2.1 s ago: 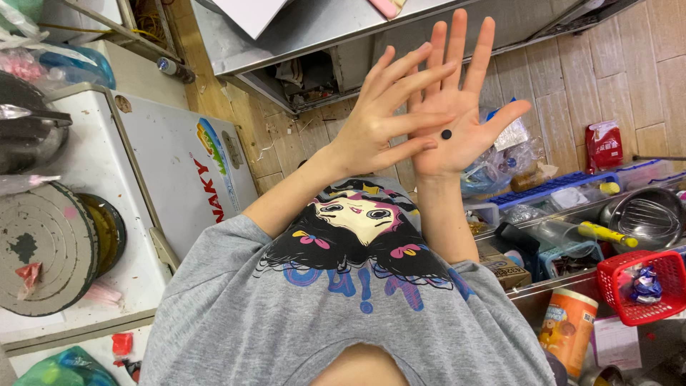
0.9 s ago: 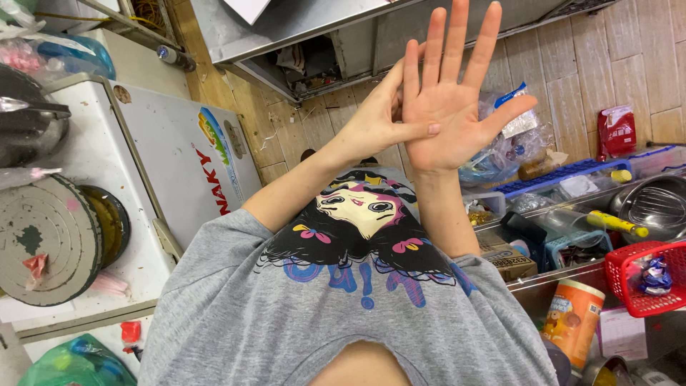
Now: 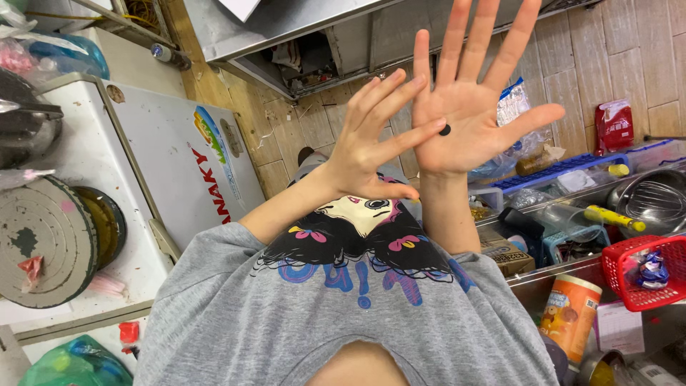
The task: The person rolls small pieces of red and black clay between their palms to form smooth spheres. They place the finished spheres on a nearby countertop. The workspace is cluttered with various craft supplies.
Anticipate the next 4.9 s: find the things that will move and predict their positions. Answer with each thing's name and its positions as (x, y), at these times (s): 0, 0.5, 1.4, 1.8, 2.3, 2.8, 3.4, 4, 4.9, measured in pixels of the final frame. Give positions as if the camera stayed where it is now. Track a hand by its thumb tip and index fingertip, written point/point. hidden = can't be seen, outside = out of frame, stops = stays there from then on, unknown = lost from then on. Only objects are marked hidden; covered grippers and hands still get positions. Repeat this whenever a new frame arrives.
small black clay piece: (445, 130) (451, 132) (442, 124) (444, 126) (446, 129) (434, 131) (428, 126) (431, 126) (436, 127)
left hand: (420, 201)/(438, 127) (418, 205)/(439, 127) (411, 199)/(444, 129) (406, 200)/(439, 125) (409, 198)/(434, 119) (427, 149)/(448, 118) (425, 140)/(437, 114) (432, 139)/(393, 32) (432, 145)/(441, 113)
right hand: (574, 110)/(532, 9) (584, 123)/(537, 11) (567, 107)/(513, 9) (562, 102)/(508, 7) (588, 115)/outside (557, 97)/(491, 6) (540, 92)/(478, 9) (552, 111)/(494, 9) (562, 102)/(498, 4)

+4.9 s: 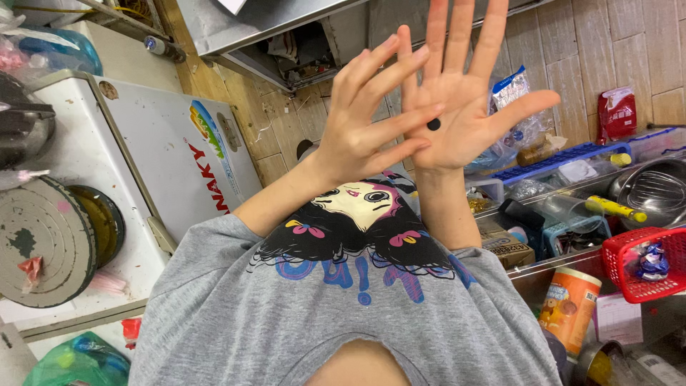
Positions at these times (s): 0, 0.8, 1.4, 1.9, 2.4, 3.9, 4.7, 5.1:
small black clay piece: (433, 124) (418, 126) (427, 127) (435, 129) (439, 139) (434, 138) (422, 145) (420, 144)
left hand: (429, 143)/(438, 111) (412, 145)/(418, 109) (419, 125)/(415, 109) (417, 180)/(431, 127) (408, 199)/(434, 146) (402, 210)/(436, 144) (416, 163)/(430, 132) (410, 164)/(429, 140)
right hand: (563, 98)/outside (530, 84)/outside (514, 73)/outside (538, 75)/outside (564, 92)/outside (559, 93)/outside (526, 84)/(423, 8) (521, 82)/(423, 2)

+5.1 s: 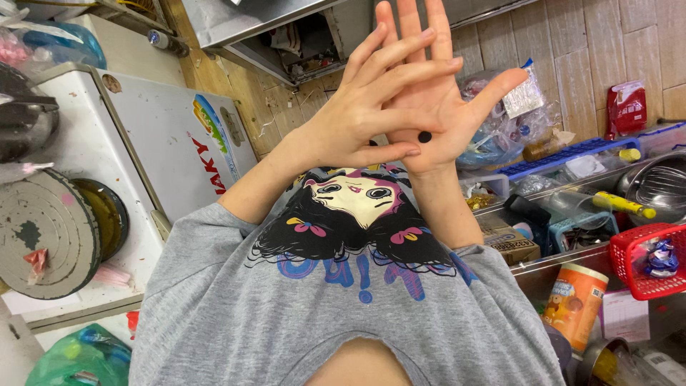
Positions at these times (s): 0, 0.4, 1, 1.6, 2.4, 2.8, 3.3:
small black clay piece: (424, 136) (425, 136) (426, 137) (419, 136) (396, 92) (392, 95) (395, 100)
left hand: (413, 156)/(433, 131) (408, 157)/(429, 142) (406, 167)/(418, 130) (417, 147)/(409, 127) (396, 108)/(393, 90) (395, 122)/(396, 83) (394, 121)/(401, 91)
right hand: (529, 71)/outside (529, 75)/outside (536, 75)/outside (535, 76)/outside (398, 99)/(393, 87) (399, 93)/(394, 93) (407, 99)/(395, 95)

